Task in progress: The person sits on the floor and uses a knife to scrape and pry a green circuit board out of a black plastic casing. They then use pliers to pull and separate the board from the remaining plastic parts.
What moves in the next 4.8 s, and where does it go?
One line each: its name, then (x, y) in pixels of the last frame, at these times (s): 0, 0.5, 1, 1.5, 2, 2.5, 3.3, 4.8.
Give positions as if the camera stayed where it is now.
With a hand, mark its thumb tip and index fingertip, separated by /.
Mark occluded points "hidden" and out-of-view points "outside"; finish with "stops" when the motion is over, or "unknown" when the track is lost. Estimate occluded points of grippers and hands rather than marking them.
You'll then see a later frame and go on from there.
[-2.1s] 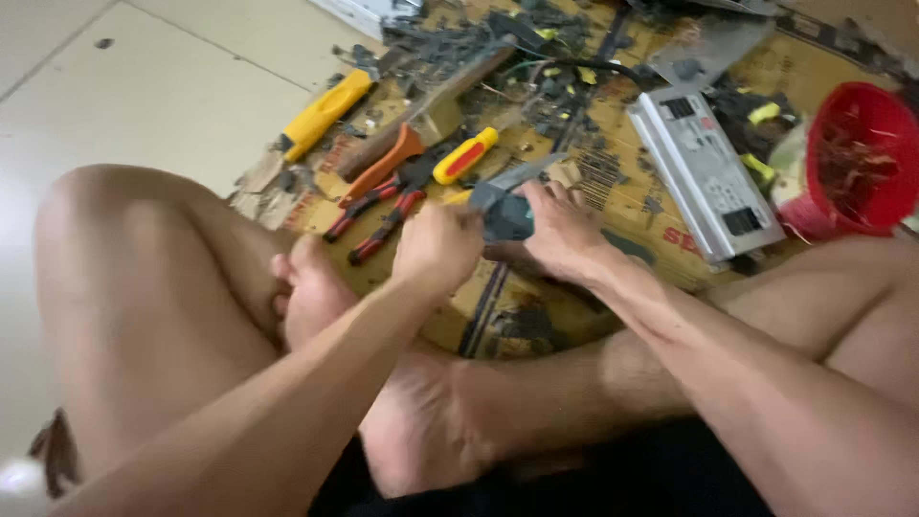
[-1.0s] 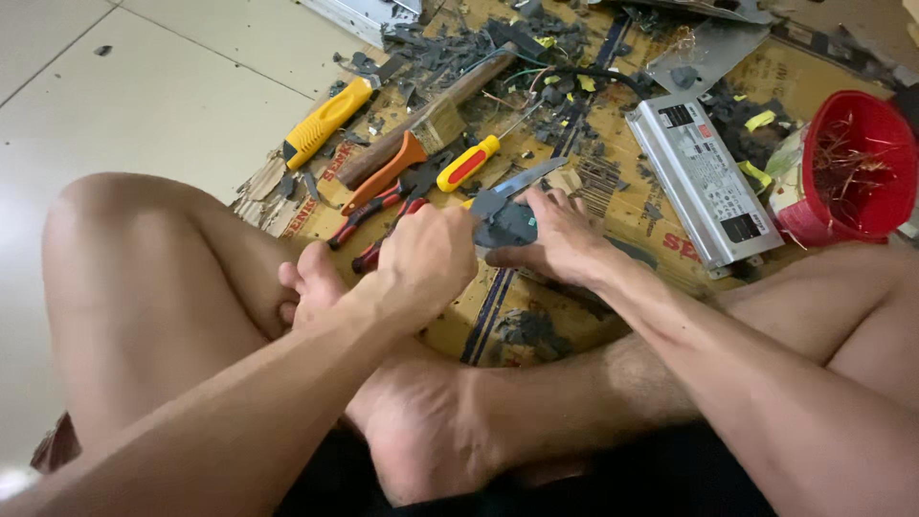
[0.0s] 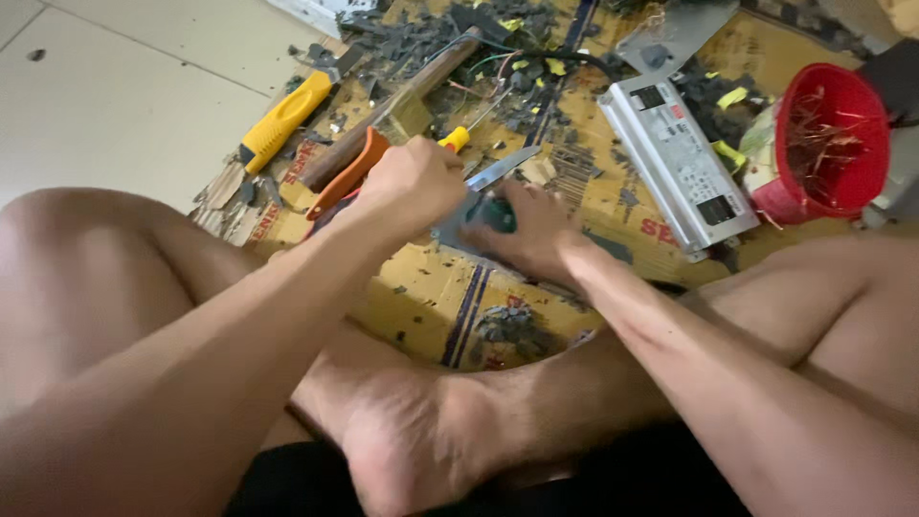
dark grey plastic casing block: (523, 244) (522, 256) (525, 261) (527, 256) (530, 248) (534, 246) (533, 245) (560, 254)
small wooden-handled screwdriver: hidden (417, 239) (431, 233) (432, 229) (441, 239) hidden hidden hidden
left hand: (460, 182)/(470, 185) (419, 249)/(441, 243) (436, 239)/(454, 232) (445, 235)/(449, 224) (437, 254)/(447, 274) (454, 241)/(464, 243) (461, 240)/(474, 245) (471, 204)/(452, 201)
right hand: (458, 235)/(489, 198) (460, 203)/(469, 204) (455, 228)/(466, 194) (477, 195)/(478, 199) (462, 226)/(487, 194) (460, 231)/(492, 197) (461, 228)/(495, 197) (477, 220)/(496, 202)

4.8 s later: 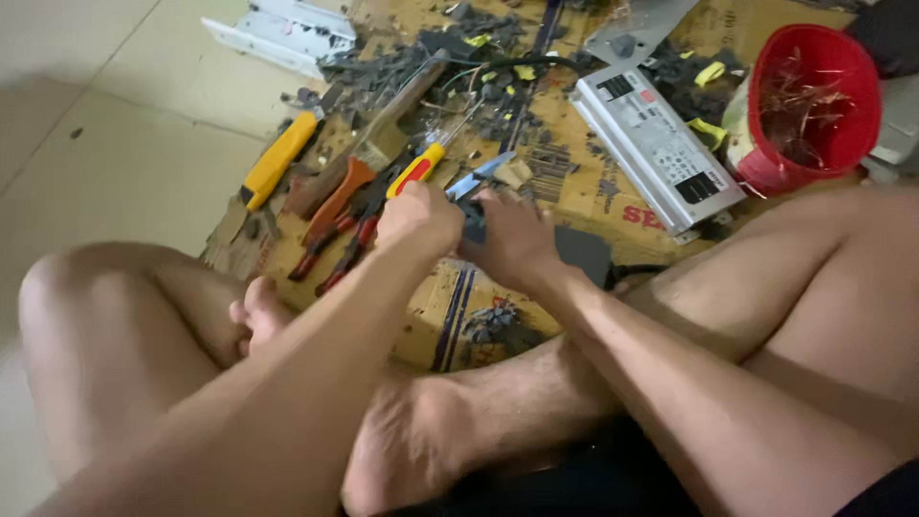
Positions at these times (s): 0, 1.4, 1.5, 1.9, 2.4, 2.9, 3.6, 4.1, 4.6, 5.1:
dark grey plastic casing block: (526, 250) (517, 242) (517, 241) (520, 243) (517, 239) (523, 238) (521, 240) (516, 239) (506, 236) (503, 239)
left hand: (443, 213)/(430, 213) (433, 232)/(430, 233) (437, 230)/(430, 231) (443, 226)/(445, 232) (445, 231)/(442, 235) (448, 220)/(448, 224) (446, 231)/(440, 248) (440, 238)/(448, 245) (418, 267)/(427, 277) (439, 254)/(452, 256)
right hand: (447, 227)/(472, 208) (443, 242)/(472, 210) (438, 241)/(472, 209) (451, 236)/(471, 211) (441, 241)/(474, 209) (450, 239)/(471, 211) (453, 236)/(481, 205) (451, 235)/(477, 206) (450, 262)/(504, 209) (450, 260)/(496, 209)

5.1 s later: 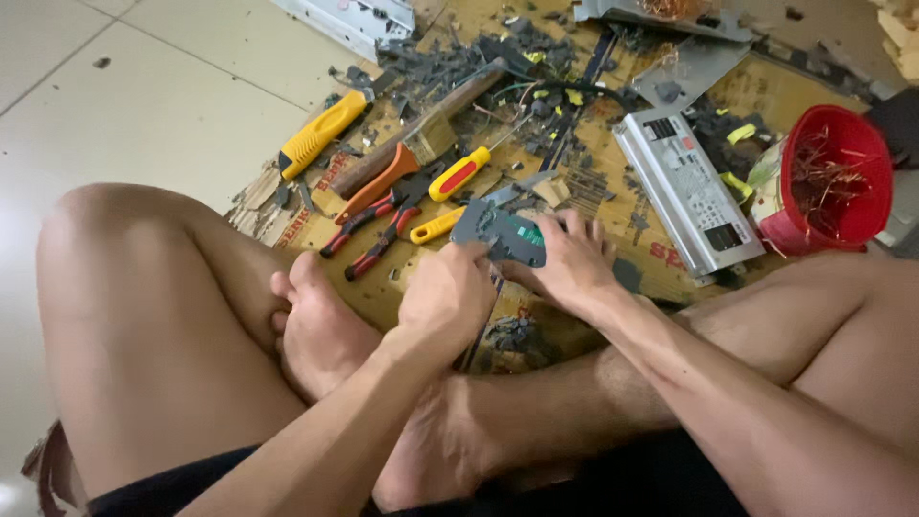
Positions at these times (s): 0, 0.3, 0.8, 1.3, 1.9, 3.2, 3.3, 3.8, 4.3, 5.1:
dark grey plastic casing block: (540, 253) (542, 253) (544, 252) (543, 249) (543, 253) (542, 260) (542, 260) (563, 265) (545, 264) (534, 253)
small wooden-handled screwdriver: hidden hidden hidden hidden (462, 239) (456, 242) (469, 239) (523, 208) (469, 253) hidden
left hand: (480, 257)/(488, 262) (475, 274)/(486, 261) (476, 253)/(495, 253) (483, 250)/(495, 253) (471, 257)/(473, 254) (467, 248)/(473, 243) (470, 244)/(475, 249) (548, 212)/(550, 207) (483, 252)/(489, 249) (470, 273)/(485, 276)
right hand: (489, 265)/(534, 223) (486, 260)/(536, 224) (488, 260)/(534, 223) (504, 263)/(541, 227) (487, 261)/(528, 214) (521, 194)/(522, 203) (545, 195)/(551, 197) (514, 271)/(555, 236) (543, 234)/(542, 230) (506, 278)/(549, 225)

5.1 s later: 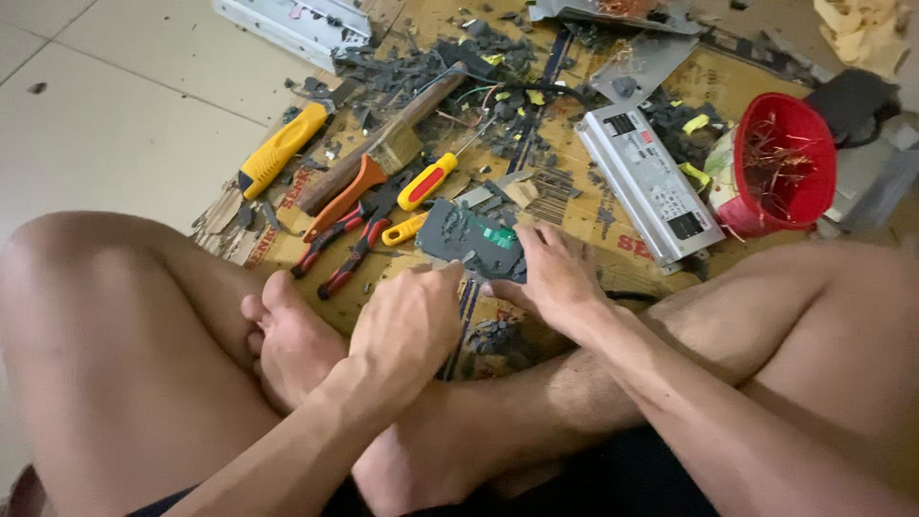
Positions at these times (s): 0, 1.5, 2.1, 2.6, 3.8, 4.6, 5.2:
dark grey plastic casing block: (505, 258) (513, 251) (513, 256) (515, 258) (507, 260) (505, 278) (520, 266)
small green circuit board: (498, 237) (502, 233) (504, 234) (506, 236) (494, 235) (490, 233) (527, 237)
small wooden-handled screwdriver: hidden (464, 252) (453, 251) (452, 246) (409, 233) (420, 252) (421, 252)
left hand: (443, 286)/(459, 287) (470, 256)/(479, 248) (462, 255)/(474, 246) (453, 245)/(462, 240) (411, 215)/(396, 236) (404, 246)/(406, 243) (402, 246)/(409, 241)
right hand: (480, 286)/(518, 229) (492, 278)/(527, 228) (484, 286)/(521, 228) (484, 282)/(519, 227) (478, 256)/(483, 215) (477, 252)/(486, 244) (554, 220)/(552, 223)

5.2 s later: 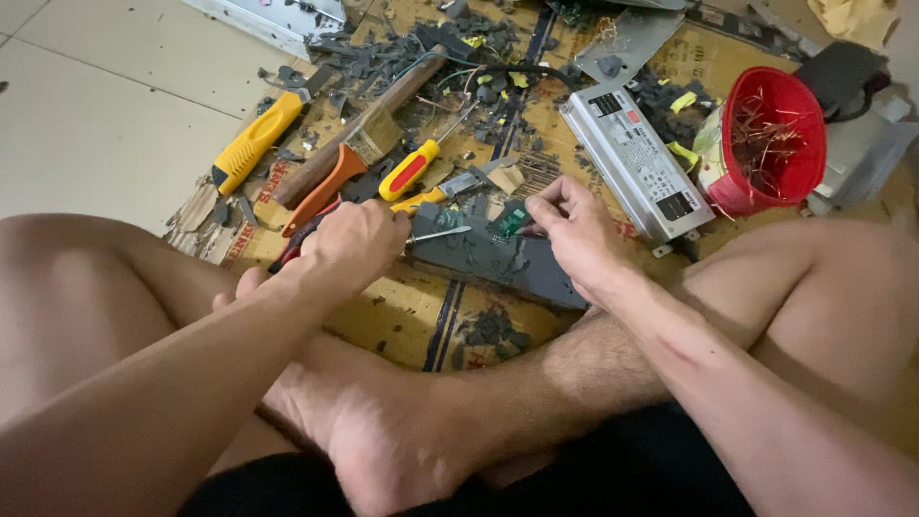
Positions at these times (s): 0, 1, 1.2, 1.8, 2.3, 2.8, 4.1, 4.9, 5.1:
small green circuit board: (510, 220) (528, 215) (521, 223) (530, 215) (538, 212) (540, 211) (555, 214) stops
small wooden-handled screwdriver: (405, 241) (402, 232) (404, 239) (437, 268) stops
red and black pliers: (333, 215) (333, 215) (333, 215) (349, 213) (433, 183) (473, 193) (405, 220) (372, 243) (372, 243)
yellow-handled knife: (448, 188) (448, 188) (448, 188) (448, 188) (448, 188) (448, 188) (448, 188) (445, 185) (418, 192)
left hand: (384, 235)/(391, 230) (410, 218)/(389, 245) (402, 224)/(386, 262) (339, 197)/(328, 213) (398, 212)/(397, 195) (465, 205)/(470, 179) (377, 237)/(360, 234) (411, 222)/(416, 200) (414, 219)/(389, 195)
right hand: (537, 201)/(535, 205) (515, 224)/(519, 229) (519, 211)/(531, 227) (529, 228)/(536, 224) (559, 215)/(552, 204) (550, 211)/(546, 201) (549, 225)/(549, 217) (548, 228)/(542, 234) (550, 225)/(544, 232)

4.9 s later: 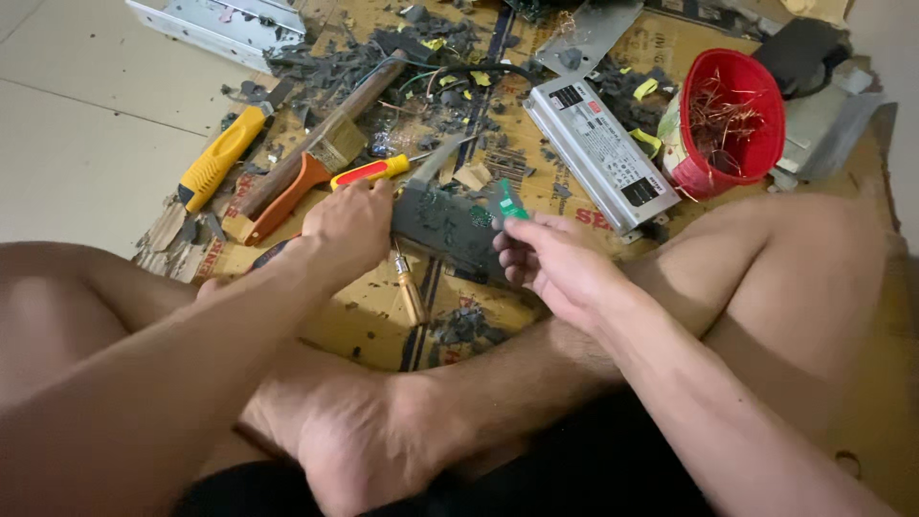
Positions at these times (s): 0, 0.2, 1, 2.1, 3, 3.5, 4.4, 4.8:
small green circuit board: (510, 205) (509, 205) (500, 209) (504, 217) (499, 223) (517, 217) (513, 222) (513, 223)
yellow-handled knife: (409, 187) (383, 197) (379, 183) (403, 207) (484, 227) (415, 206) (435, 226) (434, 207)
left hand: (374, 226)/(379, 204) (376, 222)/(352, 200) (374, 236)/(363, 256) (392, 209)/(393, 221) (473, 225)/(468, 219) (421, 196)/(411, 199) (445, 187)/(448, 188) (443, 211)/(447, 220)
right hand: (506, 221)/(502, 228) (508, 218)/(503, 226) (502, 226)/(491, 236) (507, 233)/(498, 243) (500, 234)/(490, 252) (519, 233)/(513, 242) stops

